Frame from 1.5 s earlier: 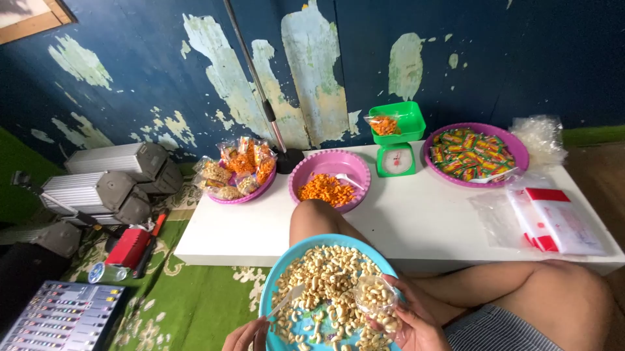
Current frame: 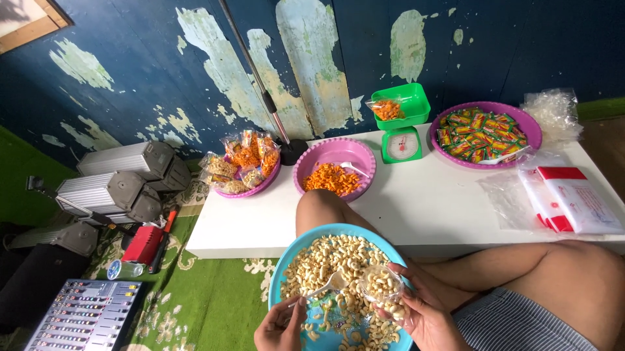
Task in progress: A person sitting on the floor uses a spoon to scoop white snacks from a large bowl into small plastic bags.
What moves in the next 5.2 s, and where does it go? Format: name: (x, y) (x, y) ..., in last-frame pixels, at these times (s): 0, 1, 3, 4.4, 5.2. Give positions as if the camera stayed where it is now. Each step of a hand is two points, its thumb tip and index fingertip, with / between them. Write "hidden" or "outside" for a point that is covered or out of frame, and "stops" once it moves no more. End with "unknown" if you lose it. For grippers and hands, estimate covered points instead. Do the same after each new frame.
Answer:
white plastic spoon: (314, 293) (317, 298) (352, 313) (368, 333) (368, 333)
small clear plastic bag of white snacks: (384, 291) (380, 292) (393, 304) (375, 308) (379, 322)
left hand: (303, 300)/(299, 298) (292, 317)/(286, 313) (315, 332)/(313, 327) (371, 337)/(359, 292) (366, 333)/(360, 317)
right hand: (403, 291)/(391, 266) (400, 291)/(390, 265) (391, 330)/(392, 283) (386, 330)/(381, 286) (388, 335)/(384, 312)

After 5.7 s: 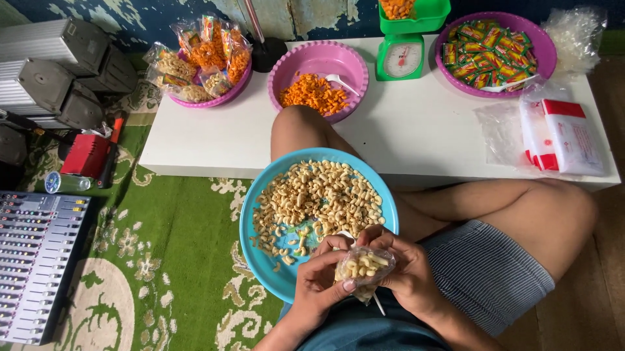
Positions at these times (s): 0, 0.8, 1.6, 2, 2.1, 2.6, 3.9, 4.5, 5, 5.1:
white plastic spoon: (374, 295) (374, 295) (332, 271) (338, 240) (343, 236) (374, 214) (367, 225) stops
small clear plastic bag of white snacks: (363, 269) (316, 246) (289, 131) (293, 135) (293, 139) (315, 138) (300, 174) (291, 242) (304, 245) (304, 244)
left hand: (352, 283)/(353, 254) (306, 251)/(319, 227) (279, 121)/(292, 111) (285, 125)/(300, 115) (285, 125)/(303, 120) (308, 126)/(327, 122) (298, 179)/(305, 153) (288, 252)/(283, 221) (302, 253)/(293, 223) (303, 253)/(293, 223)
right hand: (365, 277)/(370, 261) (374, 261)/(367, 245) (365, 271)/(354, 270) (368, 242)/(364, 239) (375, 236)/(369, 236) (404, 225)/(402, 218) (387, 233)/(385, 227) (386, 232)/(383, 228) (380, 231)/(378, 225) (382, 231)/(380, 224)

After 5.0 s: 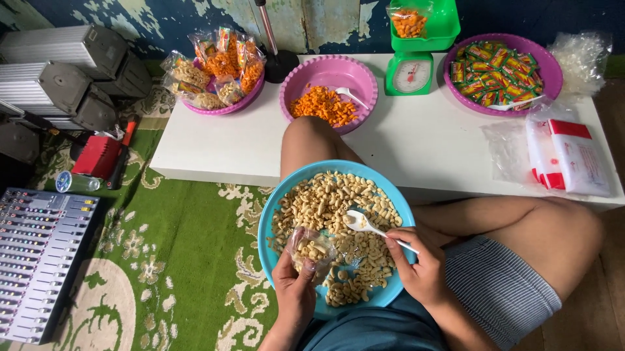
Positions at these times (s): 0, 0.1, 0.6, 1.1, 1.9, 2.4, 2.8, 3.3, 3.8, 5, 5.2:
white plastic spoon: (380, 233) (382, 232) (389, 234) (383, 262) (369, 278) (409, 245) (402, 235) (399, 236) (405, 238) (392, 267) (385, 271)
small clear plastic bag of white snacks: (312, 253) (313, 252) (320, 253) (329, 259) (325, 264) (310, 254) (301, 254) (309, 254) (315, 255) (345, 263) (344, 263)
left hand: (311, 260)/(302, 230) (312, 260)/(302, 230) (320, 260)/(311, 228) (332, 265)/(324, 231) (330, 269)/(321, 235) (313, 265)/(298, 231) (301, 263)/(285, 233) (309, 260)/(294, 231) (316, 262)/(302, 235) (345, 274)/(339, 242) (346, 275)/(339, 242)
right hand: (389, 241)/(387, 235) (391, 241)/(389, 234) (403, 245)/(400, 237) (399, 276)/(397, 268) (388, 296)/(385, 285) (423, 261)/(421, 254) (412, 244)/(408, 239) (409, 241)/(404, 239) (421, 246)/(417, 242) (412, 287)/(408, 276) (402, 292)/(401, 281)

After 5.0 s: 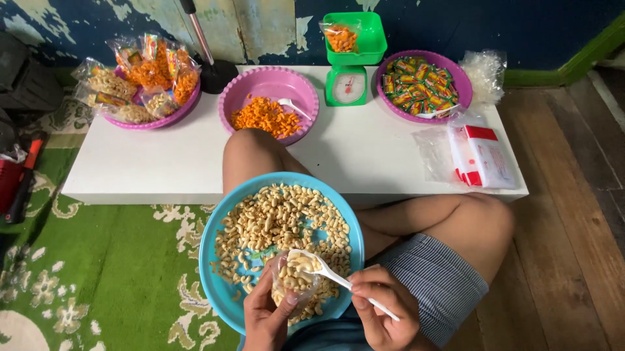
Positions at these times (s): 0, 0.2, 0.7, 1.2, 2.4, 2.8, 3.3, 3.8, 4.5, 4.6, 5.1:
white plastic spoon: (339, 280) (332, 285) (324, 292) (317, 295) (353, 248) (345, 250) (364, 260) (308, 302) (327, 298) stops
small clear plastic bag of white snacks: (295, 279) (294, 279) (293, 282) (290, 288) (270, 289) (270, 286) (285, 281) (293, 288) (286, 296) stops
left hand: (295, 291)/(288, 257) (296, 292)/(288, 257) (296, 292)/(285, 256) (293, 296)/(286, 260) (272, 300)/(262, 268) (270, 297)/(261, 263) (289, 291)/(279, 260) (295, 297)/(291, 261) (291, 308)/(286, 268) stops
right hand: (359, 297)/(355, 287) (350, 304)/(348, 293) (342, 313)/(344, 313) (346, 325)/(339, 322) (365, 254)/(364, 250) (356, 255)/(356, 249) (384, 263)/(384, 259) (327, 330)/(329, 330) (348, 305)/(348, 299) (345, 306)/(343, 300) (345, 304)/(342, 301)

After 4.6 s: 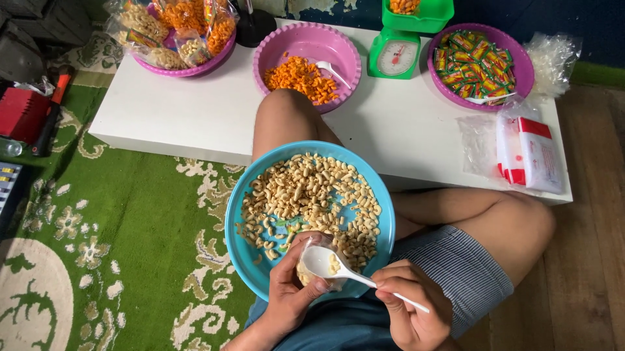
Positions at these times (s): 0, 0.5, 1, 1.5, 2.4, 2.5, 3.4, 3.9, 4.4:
white plastic spoon: (359, 278) (360, 278) (405, 248) (388, 228) (382, 229) (384, 228) (345, 275) (353, 276) (382, 226)
small clear plastic bag of white snacks: (316, 268) (318, 268) (321, 264) (310, 264) (305, 258) (305, 258) (312, 260) (310, 260) (311, 250)
left hand: (324, 281)/(320, 240) (326, 282)/(320, 241) (325, 279)/(318, 236) (313, 278)/(304, 237) (309, 273)/(298, 231) (309, 273)/(298, 232) (318, 270)/(305, 230) (314, 270)/(302, 227) (313, 265)/(306, 223)
right hand: (382, 289)/(381, 282) (382, 287)/(379, 283) (426, 261)/(424, 256) (396, 235)/(393, 232) (398, 233)/(395, 227) (400, 232)/(396, 226) (380, 303)/(365, 300) (384, 298)/(378, 297) (390, 232)/(392, 227)

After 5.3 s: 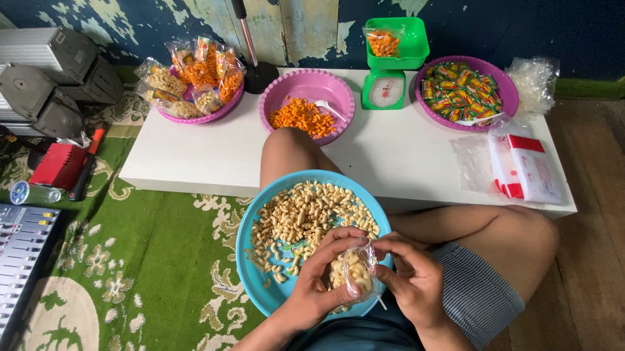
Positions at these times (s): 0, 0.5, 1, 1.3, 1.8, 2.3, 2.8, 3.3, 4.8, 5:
small clear plastic bag of white snacks: (353, 272) (357, 270) (358, 252) (368, 251) (357, 230) (380, 201) (393, 186) (373, 174) (333, 261) (319, 265)
left hand: (358, 287)/(365, 243) (351, 276)/(361, 241) (341, 253)/(346, 250) (354, 248)/(354, 254) (326, 224)/(326, 230) (376, 244)/(370, 149) (401, 214)/(396, 176) (381, 182)/(376, 167) (301, 233)/(337, 222) (297, 238)/(320, 229)
right hand: (374, 270)/(374, 246) (372, 258)/(380, 234) (383, 252)/(387, 243) (388, 247)/(392, 238) (395, 226)/(402, 222) (408, 183)/(422, 180) (450, 170)/(461, 153) (383, 206)/(386, 176) (357, 256)/(358, 235) (344, 257)/(341, 239)

